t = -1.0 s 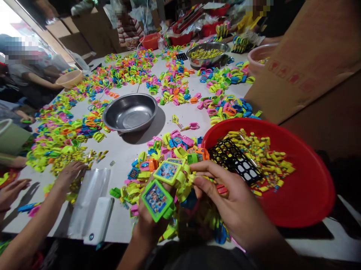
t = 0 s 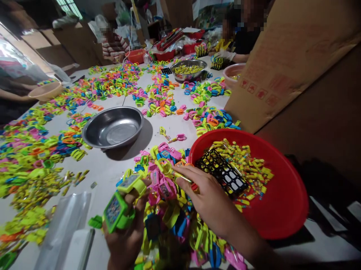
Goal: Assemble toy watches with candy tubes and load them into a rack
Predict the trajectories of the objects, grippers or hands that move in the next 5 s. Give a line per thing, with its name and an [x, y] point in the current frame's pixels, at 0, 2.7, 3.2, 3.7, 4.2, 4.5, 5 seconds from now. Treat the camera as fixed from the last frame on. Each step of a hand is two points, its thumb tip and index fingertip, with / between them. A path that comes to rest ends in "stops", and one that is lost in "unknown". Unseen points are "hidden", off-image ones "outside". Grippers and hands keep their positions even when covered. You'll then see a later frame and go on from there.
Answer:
bunch of colorful toy watches: [125, 201] hidden [197, 132] [191, 122] [198, 194] [198, 207] [204, 194]
left hand: [144, 199]/[146, 192] [208, 134]/[207, 131] [199, 131]/[196, 129] [197, 119]/[194, 121] [206, 213]/[202, 194] [206, 229]/[208, 194] [184, 194]/[180, 171]

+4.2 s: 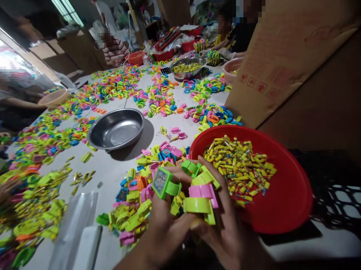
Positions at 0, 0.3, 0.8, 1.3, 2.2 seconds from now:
bunch of colorful toy watches: [192, 189] [192, 201] [199, 189] [198, 198] [189, 195]
left hand: [201, 206]/[196, 188] [201, 222]/[200, 187] [179, 189]/[176, 168] [187, 189]/[180, 181] [207, 213]/[196, 198]
right hand: [191, 217]/[203, 161] [200, 211]/[204, 169] [217, 195]/[211, 165] [211, 204]/[195, 173] [197, 205]/[194, 165]

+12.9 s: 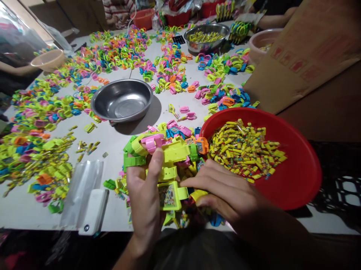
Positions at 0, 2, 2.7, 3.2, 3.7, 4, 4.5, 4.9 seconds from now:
bunch of colorful toy watches: hidden [159, 177] [158, 174] [115, 159] [136, 162] [153, 164] [158, 164] [164, 161]
yellow candy tube with red cap: [198, 197] [192, 208] hidden hidden hidden hidden hidden hidden
right hand: [193, 203]/[181, 189] [194, 212]/[174, 188] [199, 191]/[180, 189] unknown

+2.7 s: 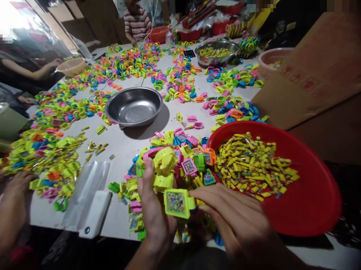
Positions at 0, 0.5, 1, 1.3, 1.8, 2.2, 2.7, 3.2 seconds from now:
bunch of colorful toy watches: [168, 182] [130, 164] [149, 168] [166, 172] [170, 172] [175, 170] [173, 168] [180, 165]
left hand: [151, 157]/[151, 156] [139, 154]/[128, 153] [161, 162]/[146, 156] [180, 168]/[163, 160] [190, 174]/[173, 155] [187, 172]/[168, 150] [190, 174]/[172, 152] [185, 169]/[170, 150]

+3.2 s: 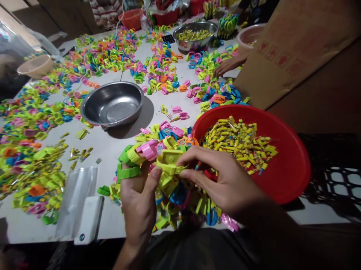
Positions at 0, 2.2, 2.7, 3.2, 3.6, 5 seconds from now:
bunch of colorful toy watches: [151, 162] hidden hidden [154, 180] [154, 180] hidden
handful of yellow candy tubes: hidden hidden hidden hidden [229, 149] [226, 194]

